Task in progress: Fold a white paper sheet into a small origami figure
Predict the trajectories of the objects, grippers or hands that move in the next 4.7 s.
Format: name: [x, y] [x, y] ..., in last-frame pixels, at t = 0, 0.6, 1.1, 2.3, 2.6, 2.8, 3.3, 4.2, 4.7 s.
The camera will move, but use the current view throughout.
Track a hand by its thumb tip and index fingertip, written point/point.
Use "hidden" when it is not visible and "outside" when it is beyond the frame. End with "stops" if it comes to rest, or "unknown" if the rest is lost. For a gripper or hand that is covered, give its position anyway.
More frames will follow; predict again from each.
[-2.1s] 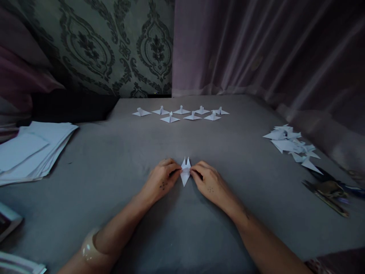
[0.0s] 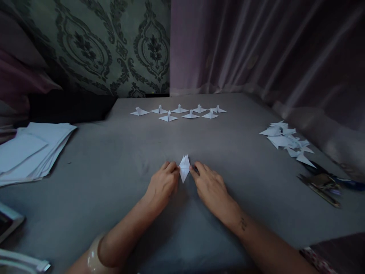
left hand: [177, 176]/[180, 177] [191, 177]/[187, 166] [181, 164]/[184, 163] [180, 168]/[182, 169] [179, 169]/[185, 167] [174, 171]/[185, 168] [179, 171]/[184, 169] [180, 166]/[181, 169] [179, 166]/[180, 166]
right hand: [200, 177]/[190, 170] [198, 167]/[190, 161] [197, 164]/[194, 153] [188, 167]/[186, 168] [190, 169]/[185, 169] [194, 174]/[186, 170] [192, 170]/[187, 173] [189, 166]/[189, 170] [189, 167]/[191, 169]

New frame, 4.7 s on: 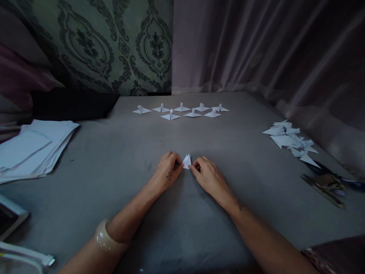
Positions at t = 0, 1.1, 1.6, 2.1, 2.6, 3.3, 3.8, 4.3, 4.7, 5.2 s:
folded white paper origami figure: [186, 162] [188, 163] [187, 171] [187, 169] stops
left hand: [181, 165]/[182, 164] [180, 167]/[182, 167] [178, 173]/[183, 169] [185, 169]/[187, 170] [185, 166]/[184, 167] [187, 166]/[187, 165] [188, 168]/[187, 163] [188, 166]/[187, 164] [187, 166]/[187, 169] [186, 166]/[189, 166]
right hand: [191, 166]/[193, 168] [203, 169]/[195, 170] [197, 174]/[194, 170] [190, 172]/[189, 169] [189, 168]/[188, 166] [197, 163]/[190, 162] [198, 160]/[194, 158] [194, 166]/[188, 164] [189, 161]/[188, 166] [188, 163]/[190, 166]

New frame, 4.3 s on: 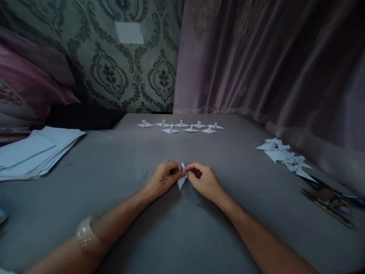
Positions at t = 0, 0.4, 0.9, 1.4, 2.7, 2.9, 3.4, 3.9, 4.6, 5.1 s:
left hand: [185, 173]/[184, 172] [184, 173]/[184, 177] [183, 173]/[186, 174] [183, 172]/[185, 173] [184, 173]/[186, 174] [183, 172]/[186, 174] [183, 172]/[186, 173] [184, 172]/[187, 173] [185, 173]/[188, 175] [179, 164]/[181, 165]

